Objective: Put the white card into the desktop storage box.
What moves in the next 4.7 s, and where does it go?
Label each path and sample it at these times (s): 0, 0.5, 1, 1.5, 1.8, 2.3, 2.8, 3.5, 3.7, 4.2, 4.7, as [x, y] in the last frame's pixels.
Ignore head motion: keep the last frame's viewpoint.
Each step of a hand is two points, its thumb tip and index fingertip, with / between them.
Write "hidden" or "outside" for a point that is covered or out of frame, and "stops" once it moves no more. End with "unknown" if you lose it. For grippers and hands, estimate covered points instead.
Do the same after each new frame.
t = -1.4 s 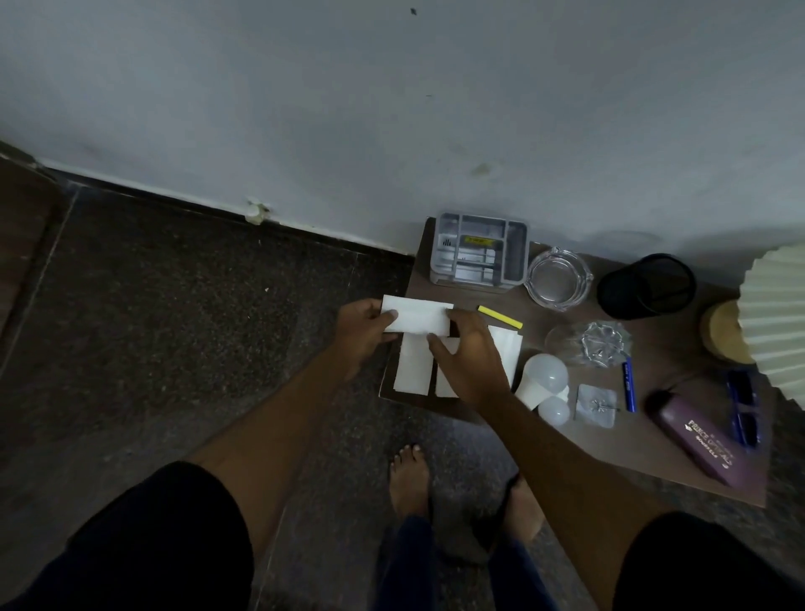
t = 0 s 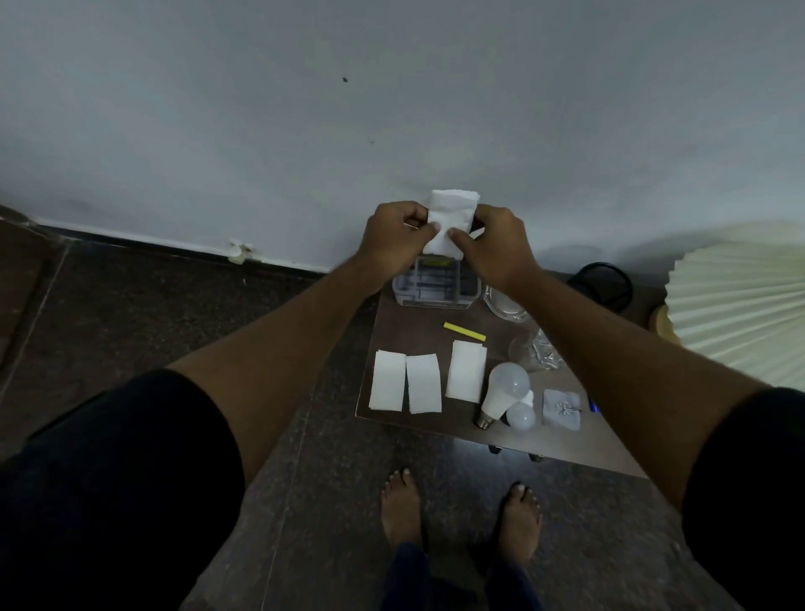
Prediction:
white card: [450, 220] [443, 226] [444, 233] [438, 240] [440, 241] [437, 249] stops
white card: [387, 380] [387, 380] [387, 380] [387, 380] [387, 380] [387, 380] [387, 380] [369, 375] [368, 374] [401, 335] [443, 252]
left hand: [433, 227]/[429, 226] [431, 229]/[423, 229] [432, 238]/[430, 234] [425, 245]/[426, 239] [422, 244]/[423, 234] [389, 292]/[388, 280] [364, 366]/[358, 360] [367, 367]/[361, 372] [362, 368]/[359, 372] [393, 330]/[395, 328] [437, 246]/[429, 242]
right hand: [452, 229]/[457, 216] [452, 233]/[453, 222] [454, 237]/[453, 234] [447, 245]/[450, 237] [447, 247]/[452, 227] [436, 286]/[443, 276] [390, 377]/[391, 361] [376, 373]/[369, 366] [376, 368]/[378, 355] [414, 332]/[424, 341] [455, 253]/[460, 248]

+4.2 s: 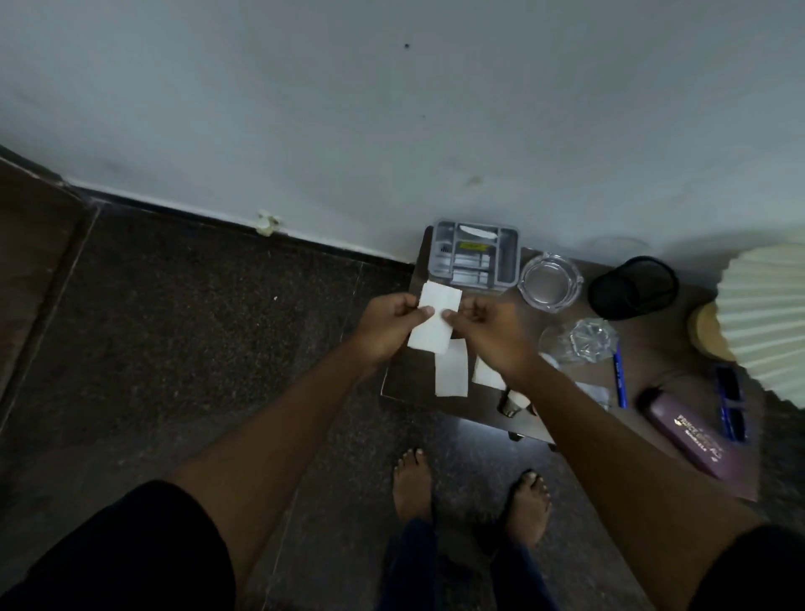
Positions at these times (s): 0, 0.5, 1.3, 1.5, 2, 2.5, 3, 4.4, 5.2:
white card: [434, 317] [485, 235] [477, 249] stops
white card: [452, 369] [452, 369] [452, 369] [452, 369] [452, 369] [452, 369] [452, 369] [410, 349] [498, 282]
left hand: [428, 312]/[429, 310] [481, 229]/[472, 224] [472, 248]/[468, 239] [469, 250]/[466, 242] [458, 251]/[460, 238] [436, 297]/[434, 288] [404, 350]/[396, 337] [397, 340]/[397, 337] [485, 265]/[483, 256]
right hand: [449, 316]/[457, 325] [498, 237]/[503, 232] [492, 250]/[490, 240] [490, 251]/[487, 245] [495, 249]/[496, 232] [491, 292]/[494, 289] [452, 374]/[458, 351] [416, 348]/[429, 323] [501, 286]/[511, 297]

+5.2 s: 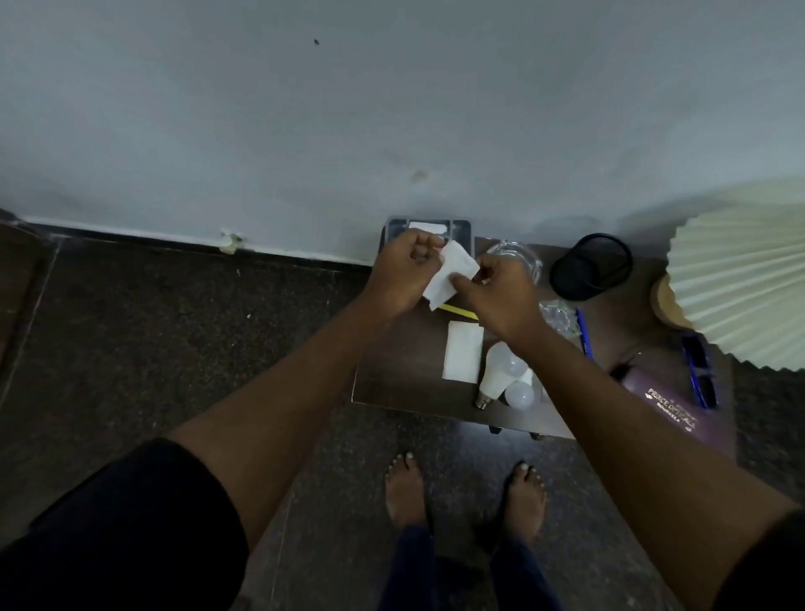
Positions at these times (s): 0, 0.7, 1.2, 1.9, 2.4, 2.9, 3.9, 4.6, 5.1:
white card: [449, 273] [477, 220] [471, 229] [463, 238] [464, 235] [461, 241] stops
white card: [463, 352] [463, 352] [463, 352] [463, 352] [463, 352] [463, 352] [459, 341] [368, 353] [369, 359]
left hand: [436, 258]/[434, 249] [446, 238]/[460, 222] [448, 245]/[453, 228] [454, 243]/[456, 235] [458, 249]/[459, 234] [455, 262]/[459, 239] [383, 347]/[387, 336] [349, 351]/[349, 343] [357, 346]/[358, 345]
right hand: [455, 277]/[466, 288] [470, 234]/[471, 227] [469, 244]/[468, 232] [472, 257]/[468, 244] [470, 243]/[467, 235] [477, 251]/[476, 242] [436, 363]/[454, 331] [367, 367]/[366, 340] [394, 347]/[391, 337]

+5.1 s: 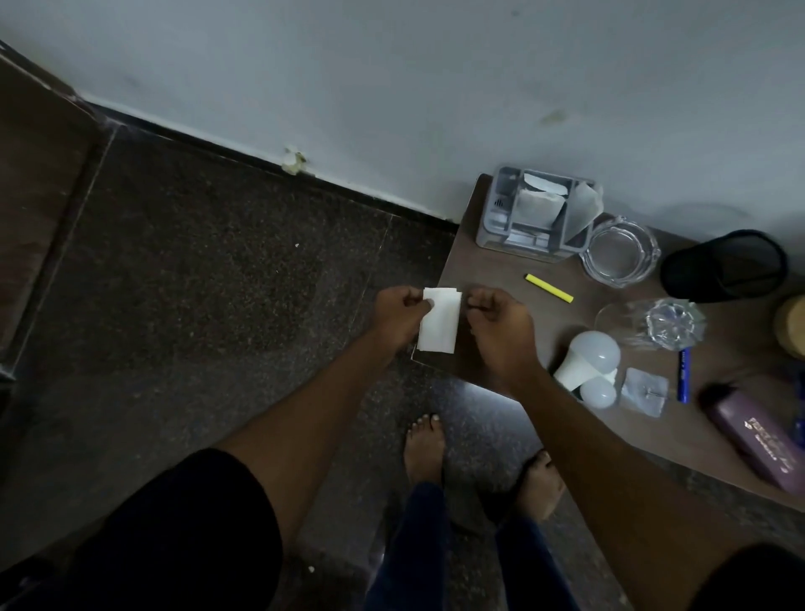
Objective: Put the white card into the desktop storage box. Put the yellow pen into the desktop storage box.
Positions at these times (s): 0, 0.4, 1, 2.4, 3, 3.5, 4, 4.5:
white card: [439, 320] [459, 313] [497, 269] [504, 203] stops
yellow pen: [548, 287] [548, 287] [548, 287] [548, 287] [548, 287] [548, 287] [548, 287] [527, 275]
left hand: [429, 303]/[429, 302] [451, 295]/[451, 292] [483, 281]/[484, 257] [491, 201]/[493, 181] [457, 242]/[460, 219] [503, 304]/[503, 285] [529, 291]/[523, 268] [497, 277]/[494, 260]
right hand: [474, 313]/[470, 301] [473, 312]/[482, 319] [498, 278]/[495, 277] [496, 221]/[497, 199] [524, 244]/[528, 222] [543, 311]/[564, 280] [551, 300]/[562, 294] [555, 290]/[556, 275]

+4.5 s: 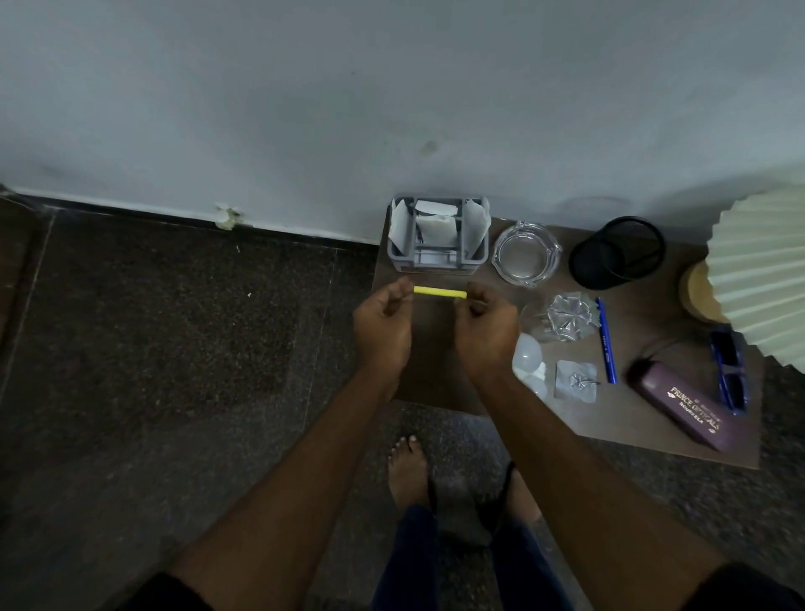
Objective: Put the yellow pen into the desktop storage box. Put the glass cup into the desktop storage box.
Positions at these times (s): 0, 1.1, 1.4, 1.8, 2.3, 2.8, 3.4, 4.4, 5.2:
yellow pen: [440, 292] [438, 246] [434, 255] [437, 253] [450, 251] stops
clear glass cup: [562, 317] [562, 317] [562, 317] [562, 317] [562, 317] [569, 319] [575, 321] [596, 310] [558, 241]
left hand: [409, 301]/[405, 284] [404, 312]/[402, 290] [407, 325]/[412, 310] [417, 333]/[422, 323] [433, 335]/[442, 325] [494, 325]/[500, 315] [562, 293]/[569, 302] [589, 300]/[582, 310] [557, 271]/[551, 216]
right hand: [464, 303]/[464, 288] [461, 236]/[454, 226] [455, 252]/[448, 253] [455, 245]/[446, 248] [472, 271]/[466, 264] [580, 286]/[580, 274] [606, 298]/[595, 302] [608, 329]/[624, 305] [544, 269]/[583, 226]

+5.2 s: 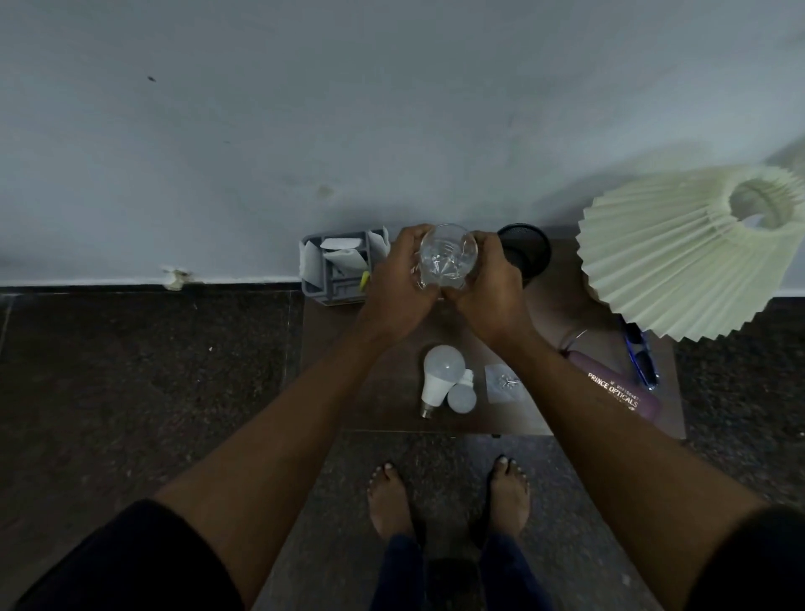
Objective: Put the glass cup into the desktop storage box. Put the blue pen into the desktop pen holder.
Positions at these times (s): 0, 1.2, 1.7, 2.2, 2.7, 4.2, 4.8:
solid blue pen: [523, 332] [523, 332] [523, 332] [527, 338] [517, 322] [499, 345] [491, 342]
clear pen with blue cap: hidden hidden [509, 316] [509, 316] [507, 306] [468, 318] [480, 325]
left hand: [445, 285]/[432, 236] [441, 278]/[416, 229] [491, 347]/[484, 312] [509, 337]/[515, 328] [515, 307]/[511, 311] [472, 320]/[462, 310] [482, 329]/[475, 315]
right hand: [435, 285]/[463, 241] [438, 278]/[452, 248] [504, 346]/[518, 322] [539, 370]/[542, 352] [545, 351]/[538, 333] [527, 366]/[519, 367] [516, 362]/[508, 375]

